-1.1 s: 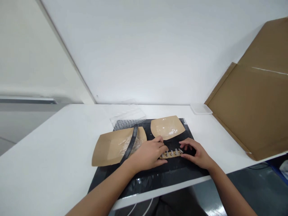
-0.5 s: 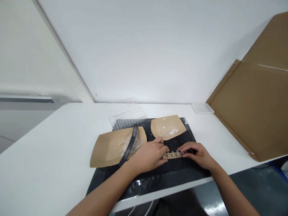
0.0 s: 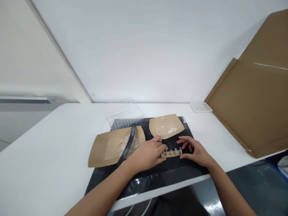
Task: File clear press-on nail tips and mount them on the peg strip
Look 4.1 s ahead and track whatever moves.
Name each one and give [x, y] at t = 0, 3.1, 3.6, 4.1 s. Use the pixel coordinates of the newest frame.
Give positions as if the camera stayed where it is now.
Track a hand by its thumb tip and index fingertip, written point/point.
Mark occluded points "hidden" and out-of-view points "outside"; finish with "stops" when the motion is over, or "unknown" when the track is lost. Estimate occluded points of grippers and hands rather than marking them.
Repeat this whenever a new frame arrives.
wooden peg strip with nail tips: [171, 154] [257, 167] [263, 171] [260, 166]
left hand: [164, 158]/[166, 153] [167, 156]/[169, 156] [167, 155]/[172, 155] [167, 154]/[171, 155]
right hand: [180, 158]/[179, 140] [263, 176]/[277, 182] [267, 180]/[281, 187] [259, 165]/[270, 172]

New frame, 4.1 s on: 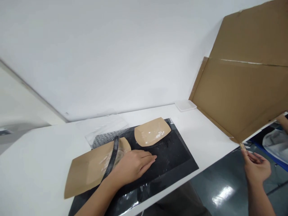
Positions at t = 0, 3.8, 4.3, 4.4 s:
left hand: [154, 160]/[158, 160] [152, 159]/[155, 157] [139, 150]/[146, 143] [140, 150]/[145, 145]
right hand: [242, 149]/[252, 152] [234, 124]/[231, 130] [150, 130]/[149, 132] [152, 133]/[151, 135]

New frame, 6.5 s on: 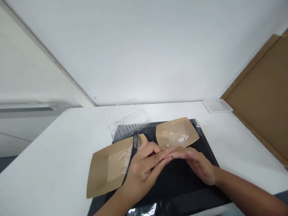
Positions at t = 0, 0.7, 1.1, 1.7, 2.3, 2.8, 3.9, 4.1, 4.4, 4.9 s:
left hand: [166, 157]/[175, 148] [171, 172]/[174, 162] [167, 170]/[176, 164] [169, 168]/[174, 168] [167, 170]/[171, 173] [162, 171]/[173, 172] [151, 152]/[161, 145] [150, 152]/[161, 143] [155, 154]/[158, 152] [145, 148]/[159, 137]
right hand: [190, 151]/[168, 161] [186, 175]/[162, 170] [185, 190]/[161, 170] [186, 185]/[162, 169] [184, 195]/[163, 172] [189, 192]/[163, 169] [179, 146]/[181, 147] [182, 139]/[181, 142] [183, 133]/[178, 136] [185, 134]/[175, 135]

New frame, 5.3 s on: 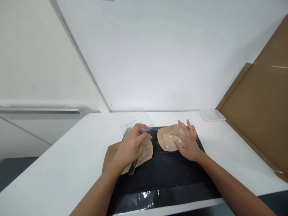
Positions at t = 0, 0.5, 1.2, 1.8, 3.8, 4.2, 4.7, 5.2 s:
rack of clear nail tips: hidden hidden hidden hidden hidden hidden [152, 130] [170, 135]
right hand: [178, 141]/[172, 133] [178, 140]/[174, 135] [178, 141]/[173, 137] [178, 141]/[172, 138] [185, 132]/[183, 126] [186, 129]/[188, 132] [187, 133]/[184, 119] [175, 143]/[175, 131]

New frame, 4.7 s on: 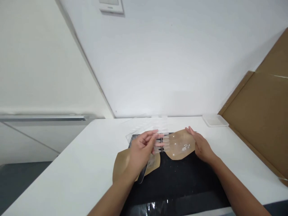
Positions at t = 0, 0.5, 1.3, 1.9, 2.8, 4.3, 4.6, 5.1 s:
rack of clear nail tips: [161, 139] [177, 144] [180, 140] [180, 139] [178, 140] [180, 140] [179, 141] [178, 143]
left hand: [158, 133]/[158, 132] [177, 146]/[175, 146] [179, 152]/[178, 150] [179, 153]/[179, 152] [180, 156]/[181, 155] [178, 155]/[179, 157] [178, 154]/[179, 151] [175, 152]/[176, 153]
right hand: [193, 141]/[190, 127] [183, 152]/[182, 139] [184, 148]/[184, 146] [183, 151]/[184, 149] [184, 154]/[183, 148] [184, 153]/[182, 152] [184, 150]/[182, 155] [183, 154]/[181, 152]

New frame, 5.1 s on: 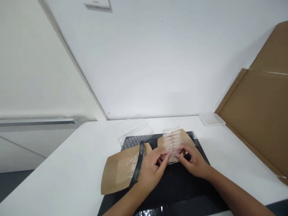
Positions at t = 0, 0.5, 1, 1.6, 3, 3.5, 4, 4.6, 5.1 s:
rack of clear nail tips: [172, 144] [175, 145] [172, 148] [174, 155] [175, 165] [177, 151] [179, 145] [171, 151] [176, 152]
rack of clear nail tips: hidden hidden [170, 175] [170, 175] [170, 175] [173, 165] [173, 165] [173, 166] [183, 171]
left hand: [169, 154]/[170, 155] [170, 156]/[169, 151] [171, 157]/[169, 160] [174, 161]/[173, 165] [168, 165]/[172, 169] [168, 162]/[168, 147] [170, 154]/[169, 152] [167, 152]/[166, 150] [169, 156]/[171, 153]
right hand: [177, 155]/[176, 153] [178, 153]/[181, 157] [179, 156]/[177, 145] [177, 155]/[177, 153] [178, 166]/[174, 167] [188, 145]/[190, 141] [191, 141]/[193, 134] [180, 172]/[174, 163] [179, 163]/[182, 156]

